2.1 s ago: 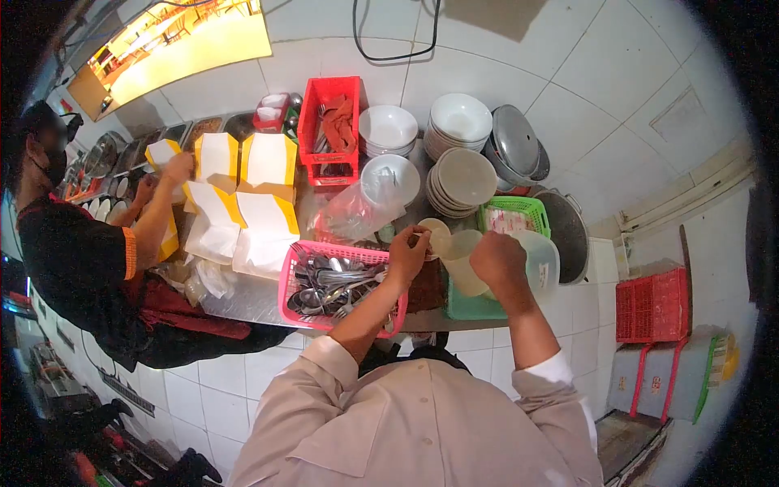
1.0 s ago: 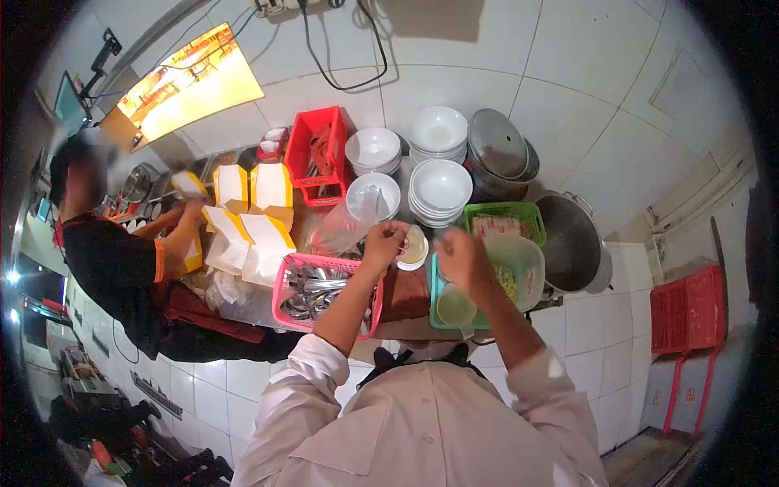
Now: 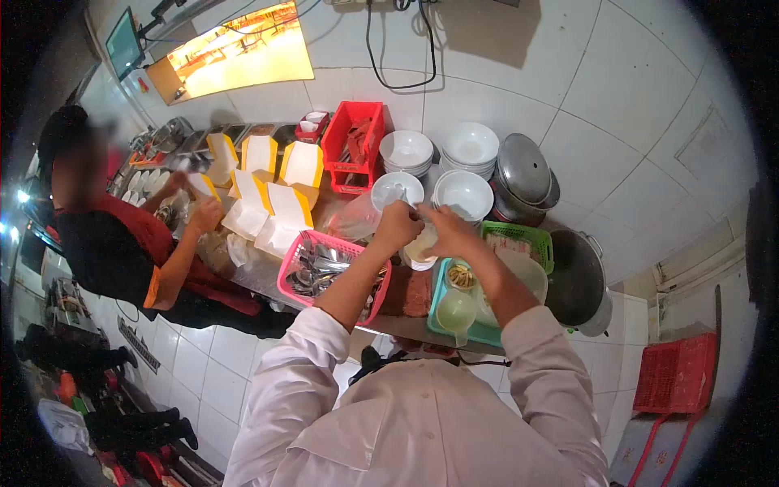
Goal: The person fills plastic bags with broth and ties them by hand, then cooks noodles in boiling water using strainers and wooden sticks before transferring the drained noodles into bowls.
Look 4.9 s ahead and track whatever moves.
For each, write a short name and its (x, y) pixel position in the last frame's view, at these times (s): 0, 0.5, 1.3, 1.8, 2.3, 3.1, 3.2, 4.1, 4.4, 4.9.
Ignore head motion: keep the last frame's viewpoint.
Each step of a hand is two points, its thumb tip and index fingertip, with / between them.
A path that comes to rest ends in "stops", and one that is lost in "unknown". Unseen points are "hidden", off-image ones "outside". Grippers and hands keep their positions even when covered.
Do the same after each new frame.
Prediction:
clear plastic bag of broth: (421, 243) (427, 228) (407, 237) (408, 237) (442, 228) (429, 246) (426, 248) stops
left hand: (419, 223)/(415, 223) (434, 221)/(434, 202) (405, 223)/(411, 224) (406, 221)/(420, 216) (429, 229)/(438, 200) (422, 237)/(424, 228) (419, 238)/(422, 230) (417, 234)/(420, 226) (419, 227)/(415, 223) (421, 231)/(418, 233)
right hand: (431, 228)/(433, 219) (426, 191)/(428, 185) (419, 227)/(406, 205) (428, 216)/(422, 214) (461, 218)/(456, 203) (437, 228)/(437, 228) (435, 228)/(436, 231) (428, 226)/(429, 226) (426, 228)/(428, 229) (423, 230)/(425, 232)

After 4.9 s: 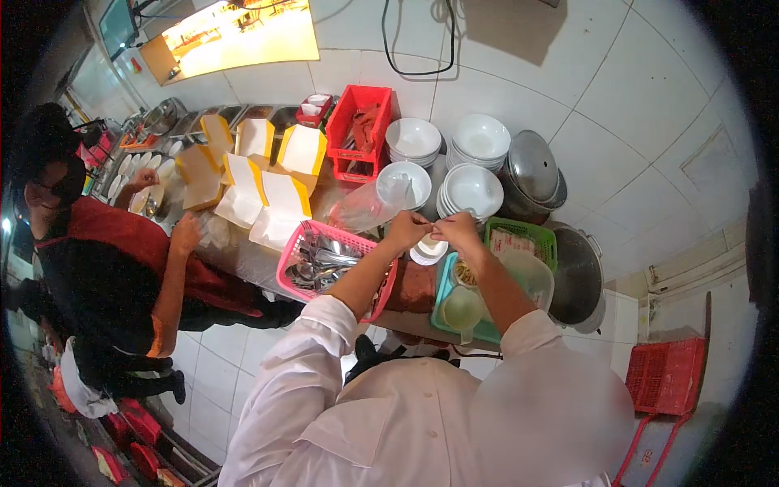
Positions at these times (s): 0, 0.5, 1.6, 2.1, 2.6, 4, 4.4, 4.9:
left hand: (430, 226)/(427, 228) (431, 228)/(433, 231) (429, 221)/(429, 218) (435, 209)/(436, 210) (436, 212)/(434, 208) (434, 227)/(432, 223) stops
right hand: (432, 225)/(433, 227) (436, 226)/(438, 223) (435, 216)/(437, 213) (442, 208)/(441, 205) (443, 210)/(440, 204) (443, 221)/(444, 226) stops

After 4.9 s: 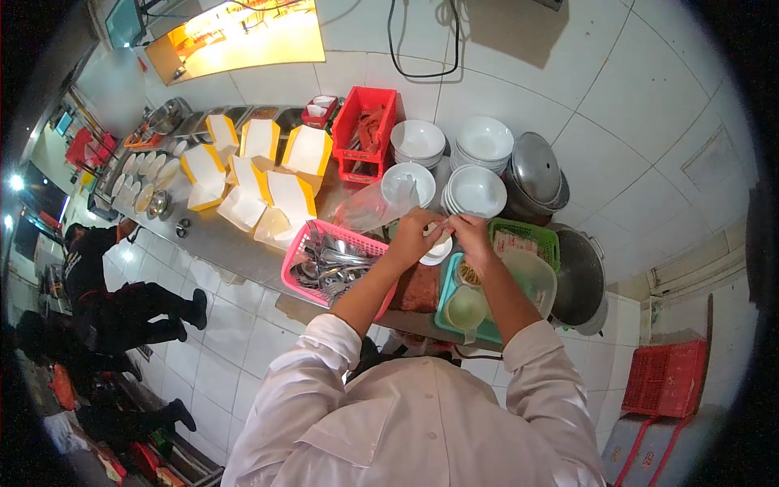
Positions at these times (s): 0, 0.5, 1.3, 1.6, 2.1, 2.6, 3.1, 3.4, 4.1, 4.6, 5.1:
left hand: (441, 226)/(439, 221) (438, 226)/(438, 219) (437, 231)/(434, 225) (436, 227)/(430, 221) (438, 234)/(433, 229) (440, 223)/(437, 222) (443, 212)/(435, 213) (436, 217)/(432, 215) (444, 242)/(442, 232) stops
right hand: (450, 221)/(447, 224) (449, 220)/(448, 225) (444, 225)/(442, 232) (446, 221)/(448, 230) (443, 223)/(443, 230) (443, 223)/(442, 218) (439, 234)/(441, 232) (440, 229)/(440, 225) stops

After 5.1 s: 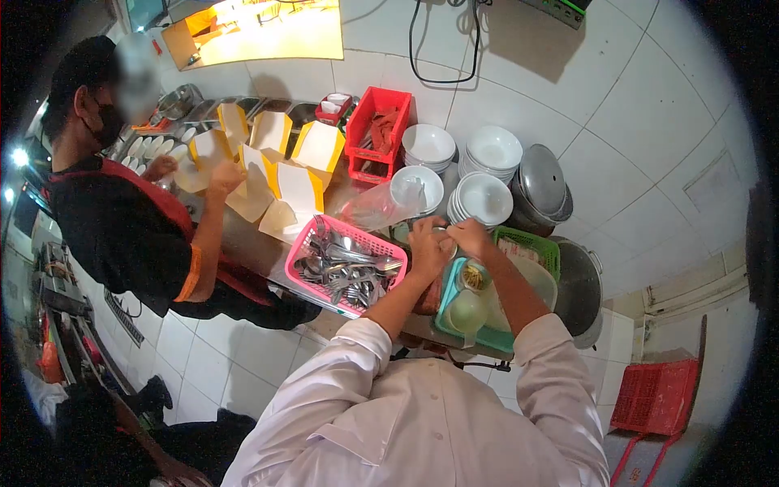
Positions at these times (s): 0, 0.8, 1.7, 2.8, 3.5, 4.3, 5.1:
clear plastic bag of broth: (447, 245) (445, 241) (443, 240) (436, 290) hidden hidden hidden
left hand: (449, 243)/(447, 235) (452, 241)/(454, 232) (446, 246)/(451, 226) (393, 412)/(398, 410) outside unknown
right hand: (448, 230)/(453, 237) (452, 235)/(458, 236) (454, 225)/(453, 238) (404, 407)/(395, 414) outside outside outside

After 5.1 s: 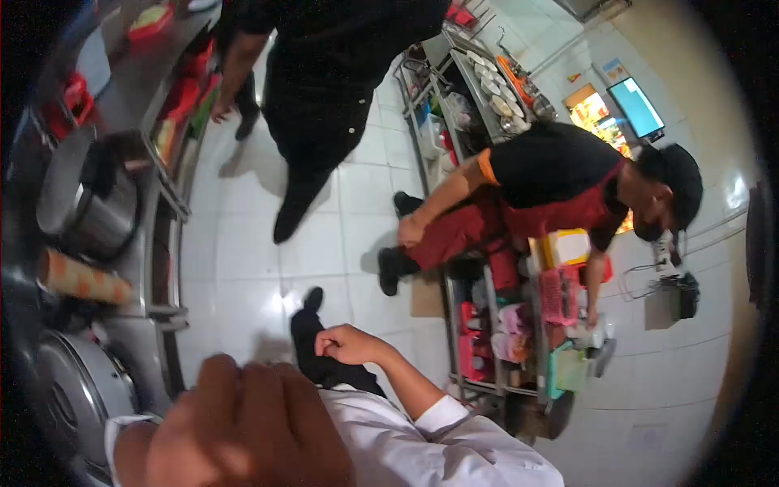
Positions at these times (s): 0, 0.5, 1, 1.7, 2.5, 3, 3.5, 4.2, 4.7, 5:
long metal tongs: hidden hidden hidden hidden hidden hidden (452, 14) (454, 12) outside outside
left hand: (283, 417)/(276, 410) (227, 247)/(215, 246) (224, 157)/(224, 163) (297, 82)/(292, 84) (347, 36)/(340, 37) (377, 19)/(374, 20) (433, 7)/(433, 6) (449, 8)/(448, 8) outside (457, 5)/(461, 5)
right hand: (331, 349)/(323, 351) (312, 184)/(312, 188) (361, 229)/(365, 230) (377, 154)/(376, 162) (412, 42)/(409, 42) (427, 23)/(426, 23) (440, 18)/(439, 19) (441, 8)/(442, 9) outside outside

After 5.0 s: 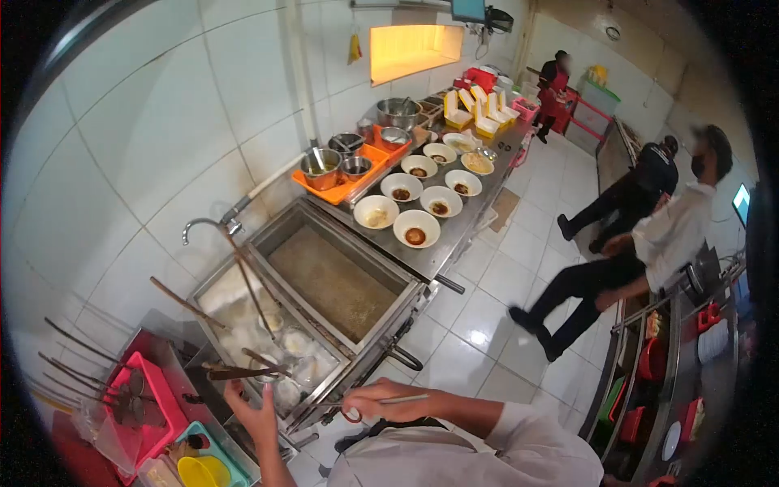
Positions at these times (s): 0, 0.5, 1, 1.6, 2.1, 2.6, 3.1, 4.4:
long metal tongs: (375, 402) (439, 360) (384, 363) (384, 364) (382, 366) (381, 370) (350, 365) (356, 358)
left hand: (265, 389)/(234, 380) (273, 343)/(270, 355) (259, 346)/(267, 366) (239, 356)/(236, 365) (267, 351)/(271, 370) (290, 363)/(287, 384) (283, 340)/(285, 363) (246, 320)/(253, 345)
right hand: (352, 404)/(352, 413) (432, 348)/(424, 361) (382, 353)/(372, 364) (375, 356)/(367, 363) (386, 360)/(375, 364) (372, 368)/(365, 369) (342, 362)/(338, 367) (355, 354)/(349, 359)

